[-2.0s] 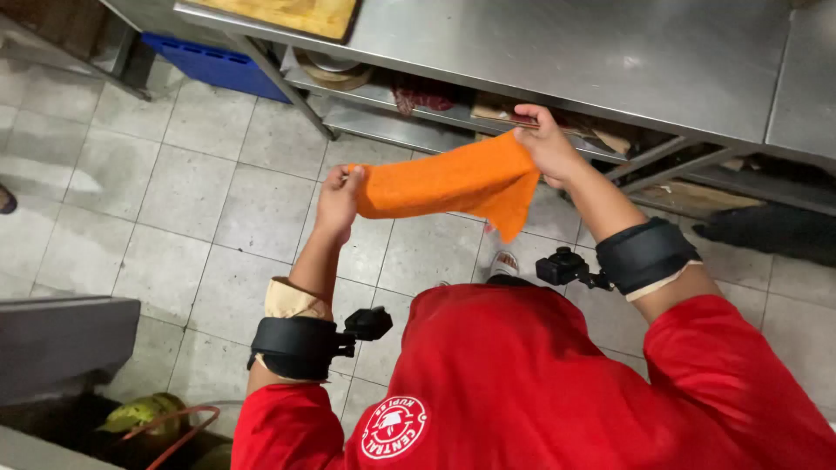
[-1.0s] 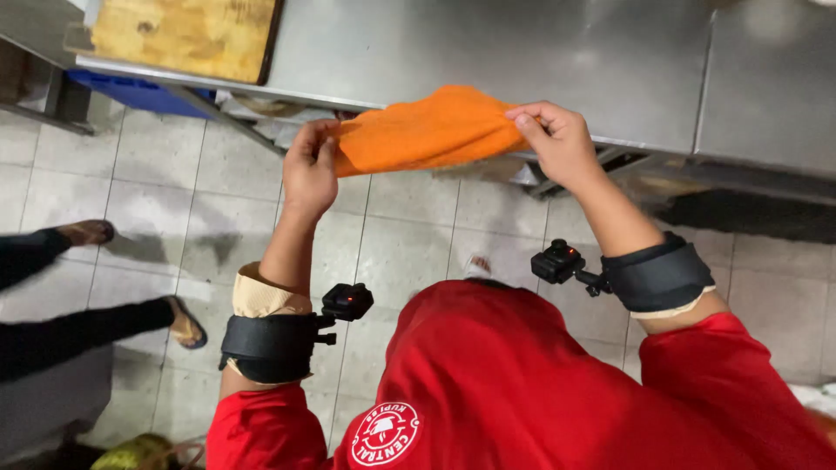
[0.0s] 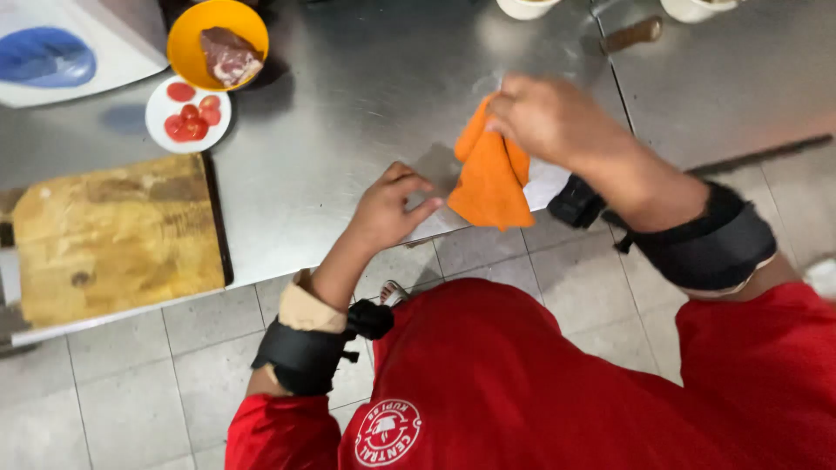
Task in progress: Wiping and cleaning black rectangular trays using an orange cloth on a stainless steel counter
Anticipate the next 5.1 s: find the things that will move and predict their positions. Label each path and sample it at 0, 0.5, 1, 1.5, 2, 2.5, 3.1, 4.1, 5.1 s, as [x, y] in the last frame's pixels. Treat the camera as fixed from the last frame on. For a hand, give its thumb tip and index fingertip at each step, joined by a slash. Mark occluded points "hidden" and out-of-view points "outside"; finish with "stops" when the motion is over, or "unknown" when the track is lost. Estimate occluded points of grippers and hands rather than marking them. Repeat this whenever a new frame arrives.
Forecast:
orange cloth: [492, 172] [456, 136] [482, 150] [506, 187] [511, 182] [491, 168] [540, 195] [498, 169] [457, 169]
left hand: [438, 206]/[428, 190] [452, 146]/[432, 104] [388, 102]/[383, 100] [432, 148]/[422, 153] [431, 171]/[418, 170] [417, 226]/[420, 200] [451, 173]/[442, 172] [409, 133]/[404, 130] [405, 221]/[391, 217]
right hand: [490, 129]/[494, 117] [466, 112]/[483, 104] [568, 134]/[572, 131] [611, 160]/[603, 158] [606, 144]/[607, 125] [520, 214]/[516, 194] [599, 195]/[609, 168] [572, 103]/[576, 94] [536, 213]/[539, 209]

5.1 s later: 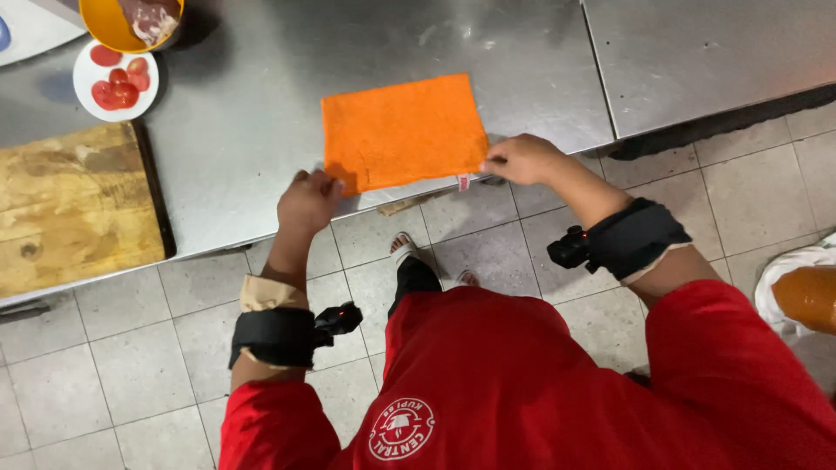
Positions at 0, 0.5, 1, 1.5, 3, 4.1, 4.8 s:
orange cloth: [402, 133] [411, 149] [434, 161] [419, 159] [445, 167] stops
left hand: [346, 190]/[335, 186] [351, 173]/[325, 154] [437, 119]/[437, 102] [492, 98]/[509, 105] [379, 155]/[380, 138] [304, 280]/[294, 283] [241, 292]/[234, 292]
right hand: [482, 178]/[490, 174] [473, 165]/[495, 151] [490, 169]/[500, 159] [501, 160]/[503, 172] [569, 28]/[563, 32] outside [318, 5]/[331, 4]

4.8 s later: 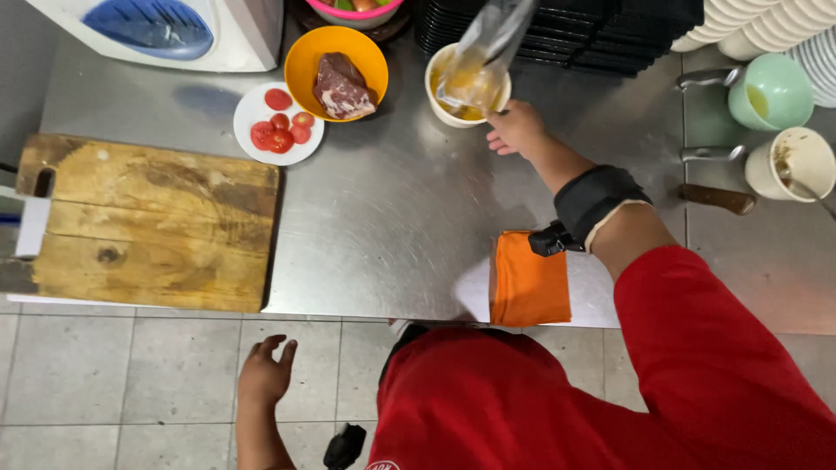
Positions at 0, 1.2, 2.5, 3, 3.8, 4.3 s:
orange cloth: [530, 279] [513, 280] [667, 460] outside [589, 387] [701, 335]
white bowl holding an oil pouch: [468, 85] [376, 79] stops
left hand: [293, 344]/[281, 338] [488, 331]/[479, 327] outside outside unknown
right hand: [486, 112]/[491, 112] [558, 300]/[567, 290] [705, 464]/outside outside [636, 395]/[628, 394] [742, 371]/[729, 364]

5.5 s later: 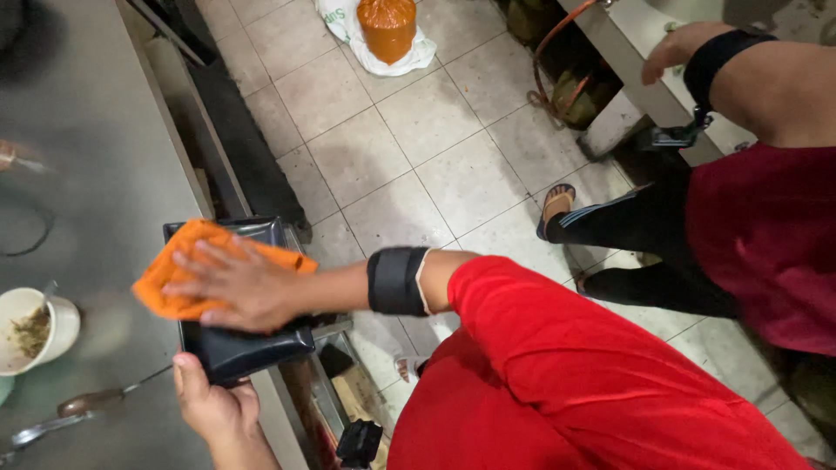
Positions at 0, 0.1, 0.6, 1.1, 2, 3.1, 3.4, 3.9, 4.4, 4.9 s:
orange cloth: [209, 272] [196, 300] [226, 255] [207, 304] [244, 403] outside outside [326, 440] outside outside
black rectangular tray: [242, 303] [225, 278] [241, 272] [194, 265] [175, 391] outside outside outside outside [281, 456]
left hand: [175, 361]/[186, 330] [166, 351]/[177, 321] [174, 333]/[184, 307] [163, 348]/[174, 328] outside/[206, 456] outside outside outside outside outside
right hand: [207, 323]/[175, 290] [204, 343]/[164, 315] [267, 295]/[230, 267] [256, 331]/[197, 326] [298, 388]/[252, 421] outside outside outside outside [265, 437]/[248, 459]

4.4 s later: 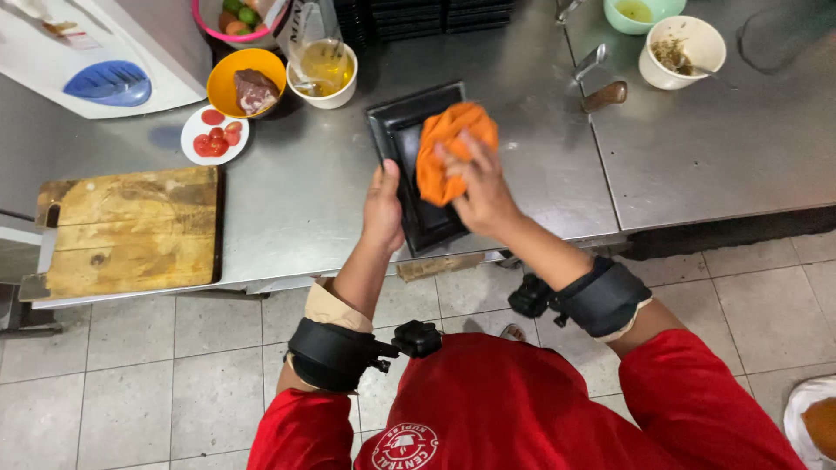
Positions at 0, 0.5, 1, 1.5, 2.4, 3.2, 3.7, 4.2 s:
orange cloth: [452, 150] [519, 141] [543, 150] [564, 141] [503, 170] [570, 246] [601, 263] [717, 311]
black rectangular tray: [426, 167] [500, 170] [548, 199] [558, 191] [469, 171] [534, 187] [561, 188] [547, 163]
left hand: [391, 163]/[409, 158] [457, 162]/[469, 157] [523, 179]/[520, 177] [523, 170]/[526, 160] [436, 187]/[431, 192] [430, 227]/[431, 201] [463, 106]/[453, 89] outside
right hand: [458, 186]/[453, 160] [535, 168]/[532, 152] [552, 174]/[549, 154] [556, 170]/[554, 148] [512, 154]/[510, 140] [577, 215]/[587, 209] [593, 222]/[605, 231] [706, 267]/[710, 276]

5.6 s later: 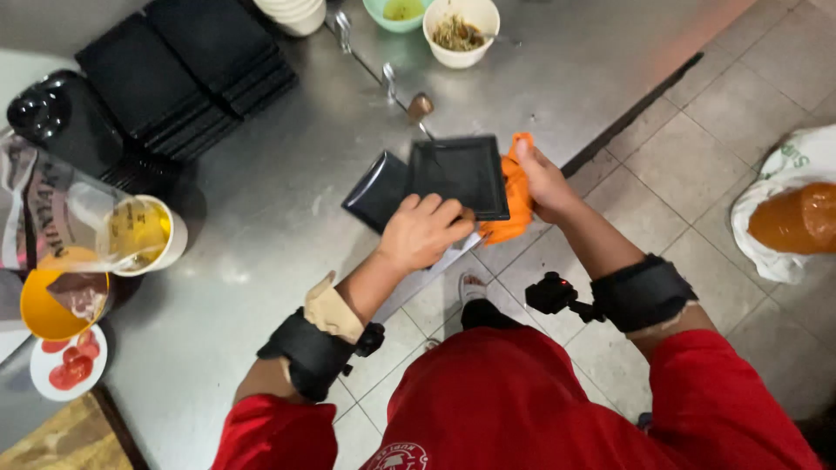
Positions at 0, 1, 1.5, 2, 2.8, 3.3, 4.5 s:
orange cloth: [512, 196] [548, 132] [500, 184] [495, 168] [481, 188] [499, 207] [412, 195]
black rectangular tray: [457, 178] [455, 178] [468, 147] [487, 140] [431, 148] [426, 200] [411, 194]
left hand: [451, 229]/[464, 221] [403, 159]/[413, 156] [412, 157]/[429, 157] [421, 153]/[446, 148] [382, 160]/[404, 171] [458, 237]/[437, 198] [367, 192]/[384, 185]
right hand: [518, 147]/[503, 150] [552, 101]/[548, 93] [497, 231]/[475, 206] [486, 217]/[467, 174] [508, 218]/[465, 196] [490, 143]/[467, 143] [402, 236]/[367, 204]

